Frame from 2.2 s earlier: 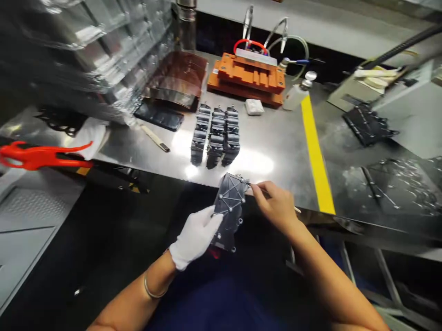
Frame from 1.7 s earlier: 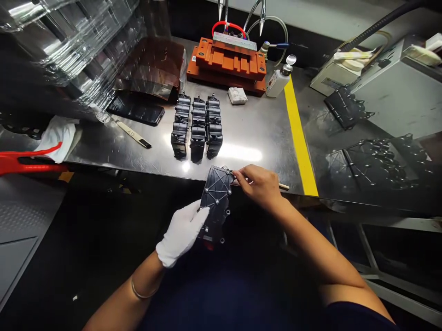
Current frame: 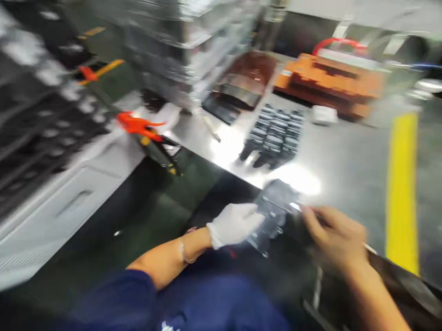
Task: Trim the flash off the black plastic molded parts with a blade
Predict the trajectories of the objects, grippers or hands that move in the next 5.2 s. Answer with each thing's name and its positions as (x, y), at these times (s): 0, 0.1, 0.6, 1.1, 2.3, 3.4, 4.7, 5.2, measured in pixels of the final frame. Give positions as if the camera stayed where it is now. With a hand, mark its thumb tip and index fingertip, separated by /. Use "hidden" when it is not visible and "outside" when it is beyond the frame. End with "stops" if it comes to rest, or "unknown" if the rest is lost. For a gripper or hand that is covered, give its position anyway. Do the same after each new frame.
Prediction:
black plastic molded part: (271, 215) (271, 213) (273, 216) (275, 213) (277, 211) (278, 210) (226, 209) hidden
silver metal utility knife: (331, 228) (333, 227) (335, 231) (339, 230) (336, 231) (327, 238) (280, 236) (265, 241)
left hand: (265, 216)/(266, 223) (267, 213)/(269, 218) (270, 215)/(267, 216) (270, 214)/(267, 213) (273, 213)/(270, 212) (275, 212)/(275, 215) (239, 221)/(237, 207) unknown
right hand: (299, 207)/(300, 215) (303, 210)/(302, 217) (301, 212)/(304, 220) (302, 211)/(307, 220) (304, 210)/(305, 217) (304, 216)/(299, 222) (283, 234)/(269, 227) (258, 238)/(251, 230)

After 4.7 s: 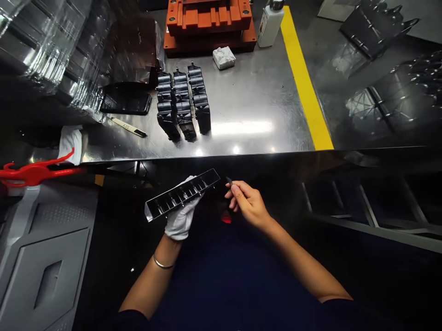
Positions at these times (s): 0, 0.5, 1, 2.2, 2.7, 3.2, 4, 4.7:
black plastic molded part: (182, 195) hidden hidden (174, 187) (159, 187) (175, 197) (199, 212) (197, 227)
silver metal utility knife: (233, 187) (219, 200) (243, 193) (215, 195) (225, 205) (228, 215) (237, 176) (254, 184)
right hand: (232, 184)/(225, 185) (210, 202)/(206, 199) (220, 194)/(221, 178) (214, 192)/(213, 196) (217, 203)/(211, 199) (218, 222)/(212, 218) (223, 173)/(220, 171) (238, 183)/(233, 181)

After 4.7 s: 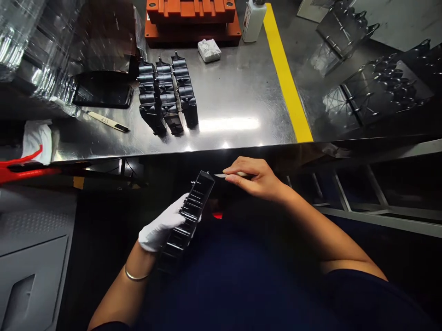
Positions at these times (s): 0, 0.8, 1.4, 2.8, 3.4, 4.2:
black plastic molded part: (186, 221) (188, 233) (198, 218) (191, 194) (175, 193) (146, 212)
silver metal utility knife: (242, 175) (240, 167) (239, 182) (250, 177) (221, 205) hidden
cream utility knife with black end: (107, 121) (107, 121) (107, 121) (107, 121) (107, 121) (97, 122)
left hand: (187, 217)/(205, 199) (188, 222)/(209, 221) (204, 208)/(211, 198) (201, 204)/(186, 186) (183, 196)/(169, 185) (148, 210)/(140, 199)
right hand: (226, 175)/(221, 173) (224, 185)/(218, 183) (218, 175)/(215, 183) (239, 168)/(240, 178) (215, 202)/(211, 202) (110, 126)/(101, 122)

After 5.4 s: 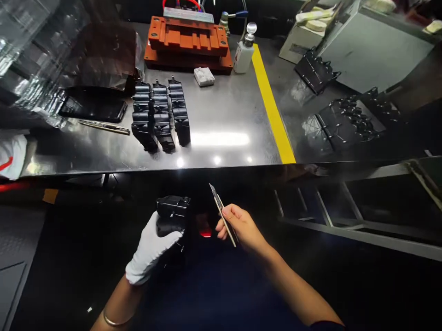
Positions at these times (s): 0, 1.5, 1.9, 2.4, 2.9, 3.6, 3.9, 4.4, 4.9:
black plastic molded part: (173, 221) (189, 230) (192, 239) (194, 235) (191, 239) (191, 222) (192, 222) (200, 212) (170, 206)
cream utility knife with black end: (224, 216) (234, 219) (238, 222) (231, 233) (229, 218) (234, 214) (236, 215) (223, 212) (211, 231)
left hand: (183, 227)/(172, 210) (187, 242)/(183, 226) (183, 245)/(186, 228) (191, 249)/(191, 225) (191, 243)/(195, 225) (190, 236)/(184, 213) (190, 235)/(184, 212) (189, 220)/(188, 198) (173, 210)/(175, 197)
right hand: (221, 207)/(221, 217) (225, 219)/(216, 218) (218, 226)/(222, 232) (219, 256)/(230, 241) (208, 260)/(221, 228) (206, 247)/(227, 226) (205, 245)/(229, 227) (206, 222)/(209, 216) (199, 218)/(197, 213)

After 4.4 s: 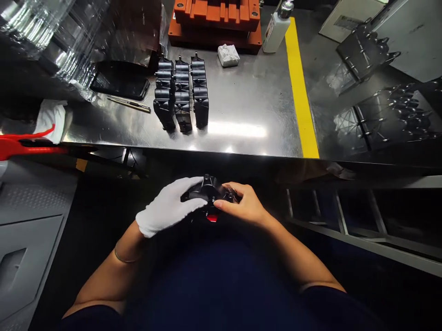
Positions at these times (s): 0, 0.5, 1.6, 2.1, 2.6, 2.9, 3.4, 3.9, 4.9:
black plastic molded part: (211, 192) (182, 185) (194, 196) (188, 197) (190, 195) (186, 195) (187, 192) (197, 198) (196, 199)
cream utility knife with black end: (233, 195) (219, 213) (228, 196) (228, 189) (219, 203) (217, 195) (219, 195) (230, 200) (231, 203)
left hand: (199, 198)/(200, 178) (185, 189)/(188, 178) (193, 196)/(198, 183) (188, 197)/(194, 186) (195, 192)/(198, 195) (182, 186)/(190, 189) (191, 189)/(198, 191) (196, 189)/(204, 192) (192, 197)/(203, 196)
right hand: (215, 202)/(219, 197) (209, 198)/(207, 195) (219, 195)/(216, 189) (223, 182)/(217, 182) (207, 204)/(206, 199) (209, 195)/(210, 193) (210, 190)/(210, 189) (224, 197)/(220, 197) (225, 200)/(222, 198)

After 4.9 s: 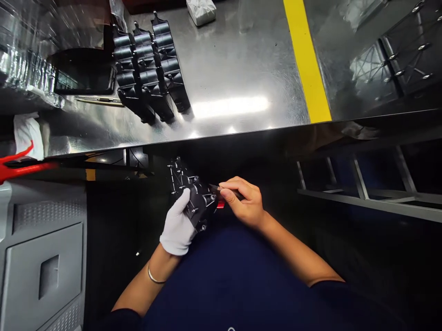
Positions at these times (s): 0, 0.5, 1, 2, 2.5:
left hand: (190, 191)/(200, 188) (186, 186)/(194, 187) (194, 203)/(197, 195) (193, 191)/(199, 188) (192, 186)/(203, 187)
right hand: (222, 189)/(217, 188) (214, 198)/(209, 195) (219, 185)/(215, 194) (211, 212)/(225, 202) (220, 205)/(229, 201)

